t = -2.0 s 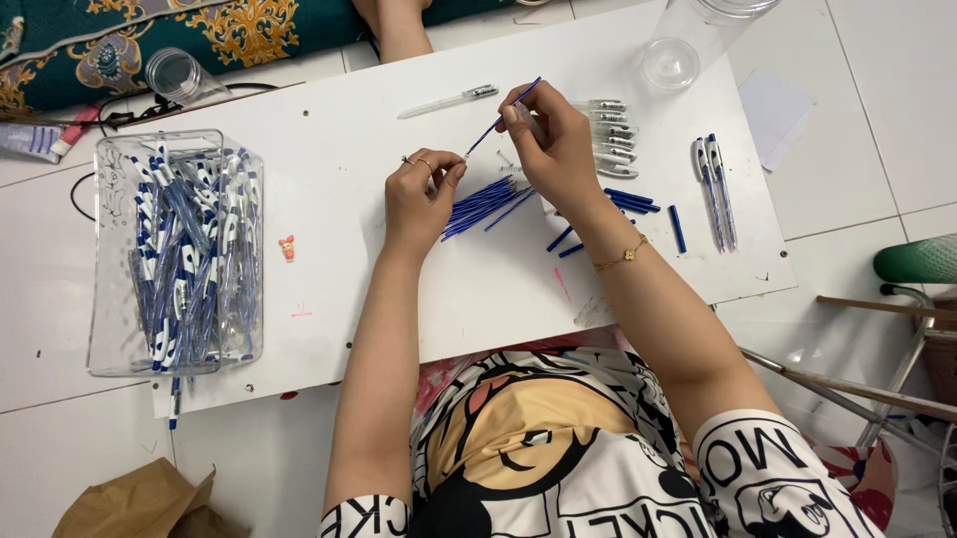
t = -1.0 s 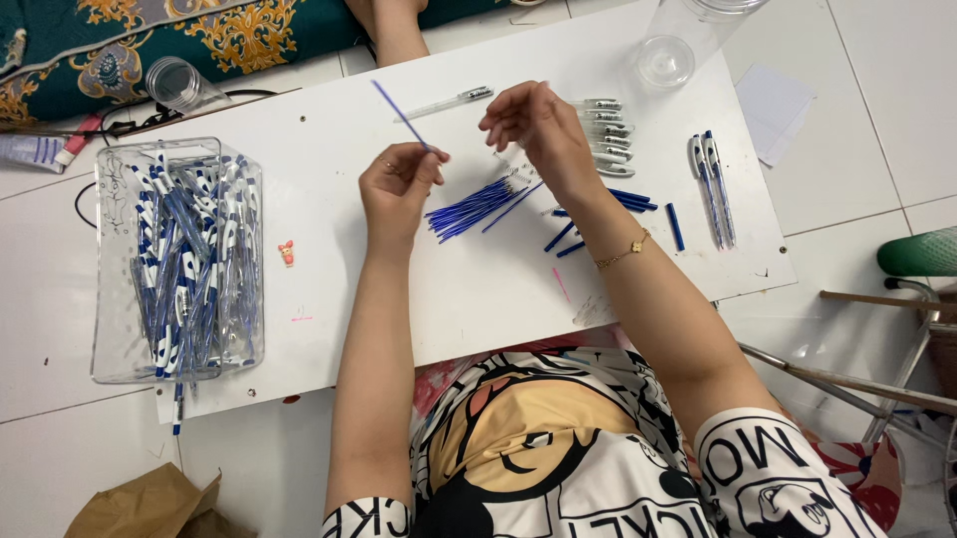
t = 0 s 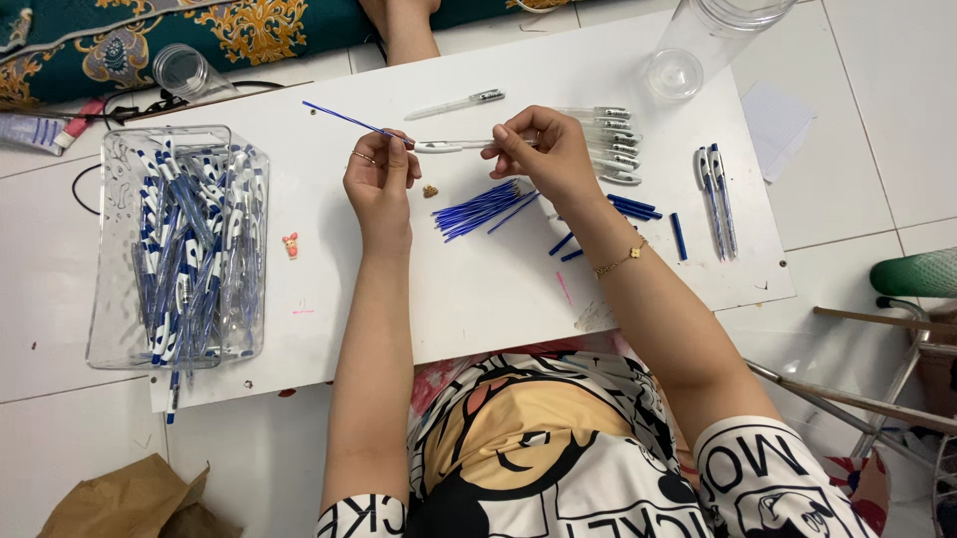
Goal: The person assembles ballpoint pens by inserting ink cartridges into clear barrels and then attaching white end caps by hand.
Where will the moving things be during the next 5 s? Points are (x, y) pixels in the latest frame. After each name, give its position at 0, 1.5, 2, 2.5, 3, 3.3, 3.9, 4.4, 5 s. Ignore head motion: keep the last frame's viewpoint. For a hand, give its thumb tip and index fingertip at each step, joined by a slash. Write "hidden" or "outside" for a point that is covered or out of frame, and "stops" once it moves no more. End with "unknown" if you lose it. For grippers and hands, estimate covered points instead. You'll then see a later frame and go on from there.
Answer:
thin blue ink cartridge: (357, 123) (356, 93) (352, 100) (458, 130) (474, 143) (479, 147) (488, 151) (490, 155) (483, 163)
clear pen barrel with white clip: (476, 143) (404, 149) (413, 167) (421, 183) (424, 187) (427, 193) (433, 196) (435, 198) (449, 184)
blue pen end plug: hidden hidden hidden hidden (531, 119) (546, 109) (543, 112) (530, 128) (511, 148)
left hand: (398, 135)/(400, 138) (397, 138)/(406, 134) (358, 153)/(370, 150) (427, 166)/(435, 168) (439, 171)/(445, 179) (441, 176)/(448, 182) (446, 179)/(454, 185) (453, 179)/(462, 180) (475, 177)/(470, 164)
right hand: (492, 128)/(494, 137) (442, 191)/(434, 186) (644, 206)/(644, 191) (633, 185)/(635, 183) (533, 118)/(525, 113) (552, 108)/(540, 105) (550, 110)/(537, 111) (539, 118)/(529, 127) (517, 135)/(507, 144)

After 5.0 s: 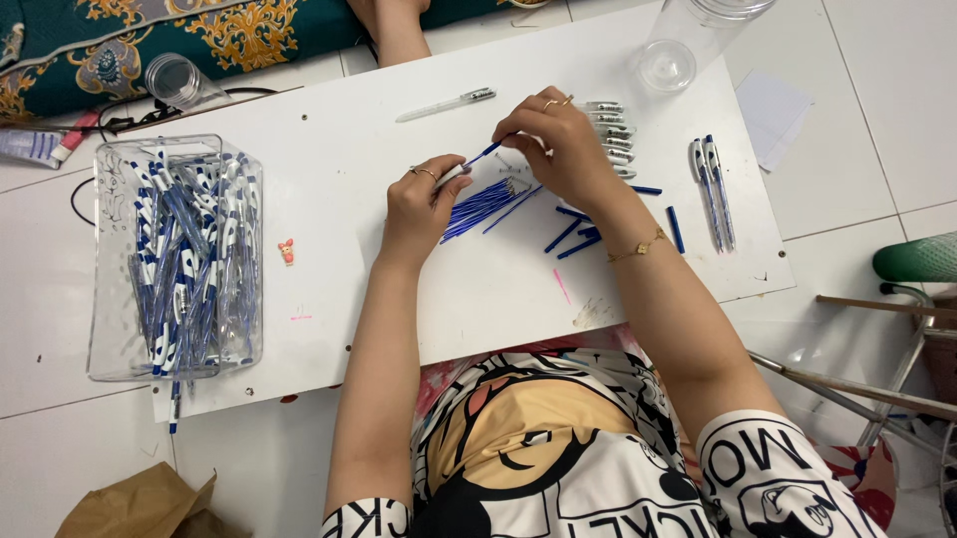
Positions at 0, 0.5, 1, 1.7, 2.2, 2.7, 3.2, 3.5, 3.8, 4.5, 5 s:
clear pen barrel with white clip: (440, 182) (445, 184) (439, 177) (425, 178) (434, 189) (431, 192) (455, 159) stops
blue pen end plug: (499, 143) (476, 165) (466, 156) (442, 157) (457, 165) (461, 167) (499, 122) (501, 119) (503, 115) (503, 122) (501, 128)
left hand: (465, 175)/(460, 161) (474, 178)/(467, 165) (461, 167)/(453, 153) (439, 166)/(435, 152) (456, 171)/(451, 153) (449, 176)/(448, 155) (454, 166)/(447, 155) stops
right hand: (506, 130)/(496, 140) (477, 160)/(476, 162) (469, 181)/(461, 133) (466, 173)/(445, 158) (465, 172)/(453, 164) (463, 171)/(455, 161) (502, 116)/(495, 120) (500, 117)/(491, 119) (500, 117)/(490, 118) (505, 124)/(500, 128) (501, 128)/(492, 126)

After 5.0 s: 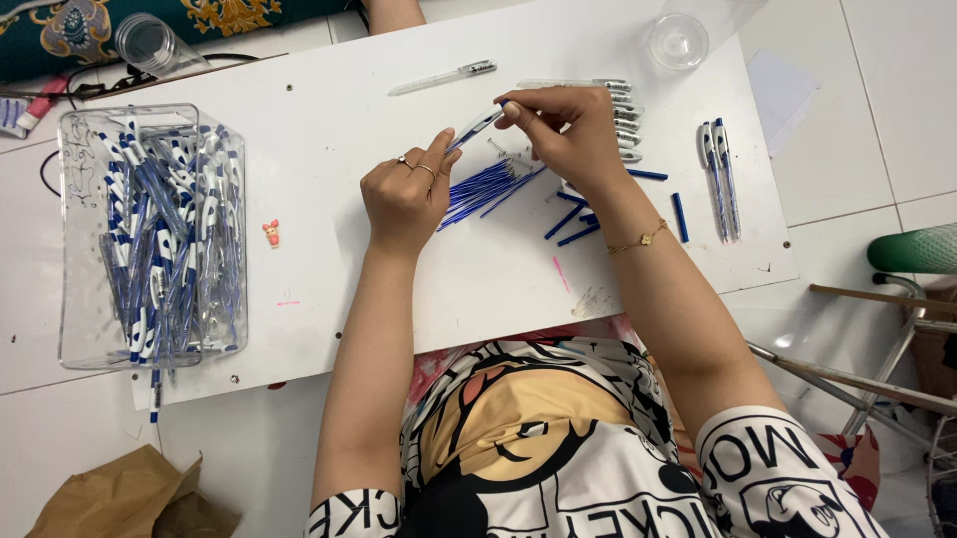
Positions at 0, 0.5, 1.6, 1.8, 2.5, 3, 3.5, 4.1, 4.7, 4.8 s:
clear pen barrel with white clip: (455, 145) (407, 110) hidden hidden hidden hidden hidden hidden hidden hidden
blue pen end plug: (504, 106) (436, 55) hidden hidden hidden hidden hidden hidden hidden hidden
left hand: (451, 146)/(448, 129) (405, 129)/(395, 113) (403, 198)/(405, 185) (463, 189)/(464, 174) (459, 159)/(459, 157) stops
right hand: (505, 107)/(496, 104) (520, 78)/(502, 74) (533, 161)/(526, 147) (530, 157)/(532, 156) (513, 144)/(503, 138) (508, 150)/(498, 143) (505, 151)/(495, 146) (542, 129)/(541, 113) (535, 124)/(540, 118) (537, 117)/(542, 121)

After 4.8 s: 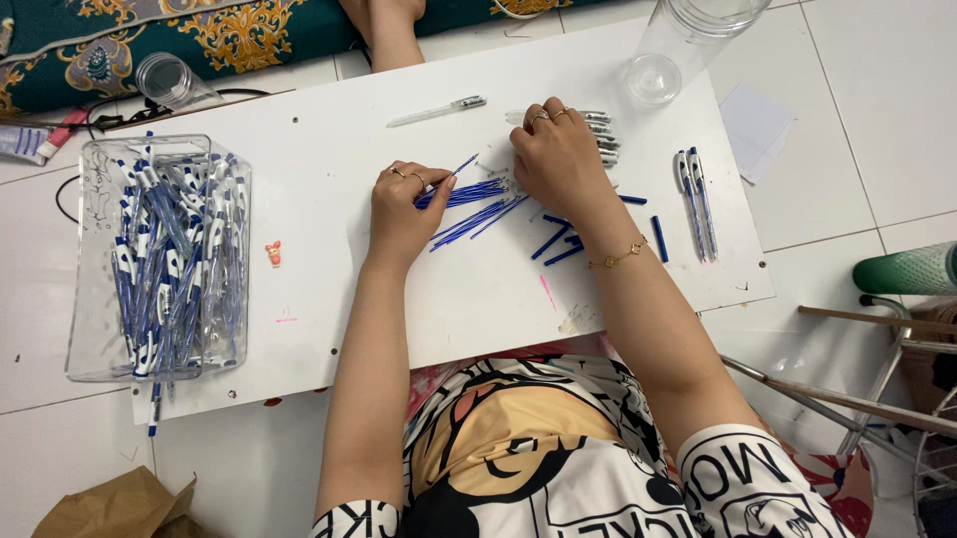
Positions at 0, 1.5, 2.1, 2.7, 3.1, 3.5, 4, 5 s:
clear pen barrel with white clip: hidden (529, 119) (523, 124) (519, 124) (520, 125) (519, 125) (528, 116) (487, 141)
left hand: (453, 179)/(451, 179) (449, 176)/(449, 177) (441, 173)/(444, 176) (443, 173)/(447, 176) (439, 174)/(443, 176) (438, 171)/(440, 175) (433, 168)/(436, 176) (436, 168)/(429, 151)
right hand: (525, 144)/(530, 148) (567, 84)/(558, 98) (555, 88)/(549, 103) (551, 90)/(544, 106) (555, 89)/(549, 107) (555, 89)/(546, 105) (568, 82)/(559, 103) (510, 117)/(505, 134)

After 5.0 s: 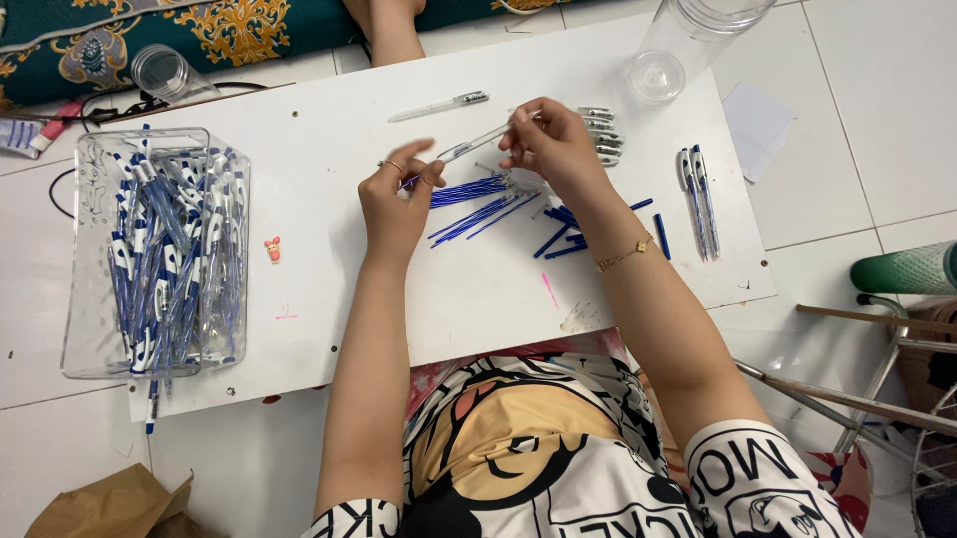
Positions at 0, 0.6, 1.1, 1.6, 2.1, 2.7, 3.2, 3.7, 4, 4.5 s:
thin blue ink cartridge: (434, 164) (441, 147) (371, 140) (380, 153) (367, 153) (369, 152) (373, 144) (377, 133) stops
clear pen barrel with white clip: (492, 134) (451, 127) (357, 121) (365, 144) (357, 150) (360, 148) (365, 140) (380, 135) stops
left hand: (440, 162)/(433, 145) (414, 151)/(441, 163) (379, 149)/(380, 145) (390, 151)/(394, 152) (383, 148)/(387, 151) (392, 149)/(387, 147) (405, 148)/(396, 146) (427, 147)/(424, 159) (435, 147)/(435, 164) (412, 140)/(421, 152)
right hand: (515, 111)/(509, 128) (540, 93)/(522, 106) (570, 222)/(568, 200) (570, 203)/(566, 197) (444, 165)/(439, 160) (443, 172)/(436, 168) (445, 179)/(439, 171) (448, 167)/(445, 155) (444, 173)/(448, 153) (454, 158)/(447, 149)

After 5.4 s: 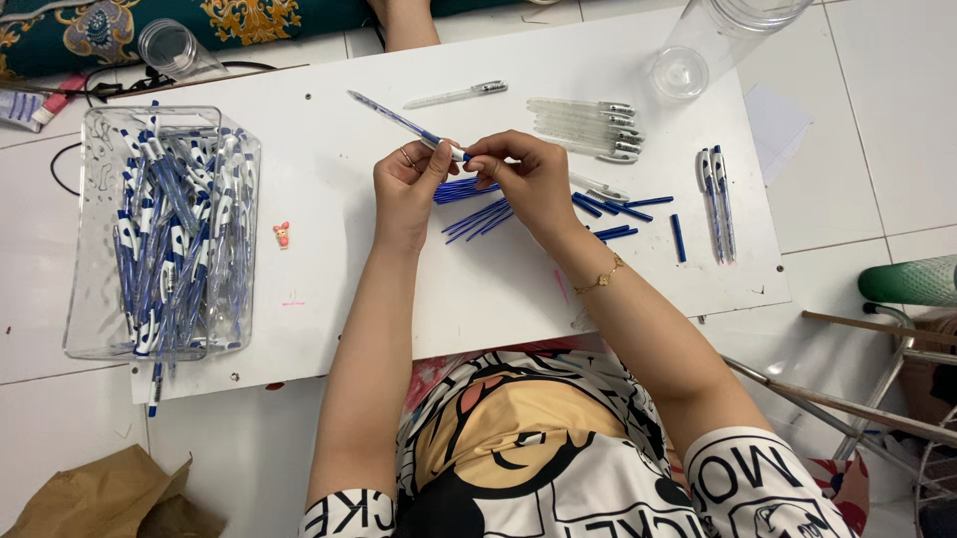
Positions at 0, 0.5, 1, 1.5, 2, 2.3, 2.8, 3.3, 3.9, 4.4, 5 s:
clear pen barrel with white clip: (404, 123) (266, 158) (262, 261) (289, 233) (159, 247) (164, 247) hidden hidden hidden hidden hidden
blue pen end plug: (467, 157) (306, 124) (304, 159) (302, 189) (223, 192) (163, 194) hidden hidden hidden hidden hidden
thin blue ink cartridge: hidden hidden hidden hidden hidden hidden hidden (461, 178) (426, 138) (440, 146) (447, 150)
left hand: (453, 140)/(457, 150) (288, 136)/(297, 137) (295, 151)/(287, 152) (295, 248)/(285, 239) (168, 256)/(163, 246) (171, 219)/(149, 209) (450, 168)/(454, 158) (458, 182)/(459, 176) (425, 142)/(420, 139) (439, 150)/(436, 150) (446, 157)/(442, 153)
right hand: (468, 155)/(468, 151) (489, 131)/(474, 152) (469, 145)/(468, 178) (472, 164)/(474, 176) (477, 150)/(498, 172) (482, 151)/(502, 170) (480, 180)/(476, 172) (484, 161)/(484, 164) (526, 147)/(521, 140) (517, 140)/(509, 140) (508, 131)/(500, 137)

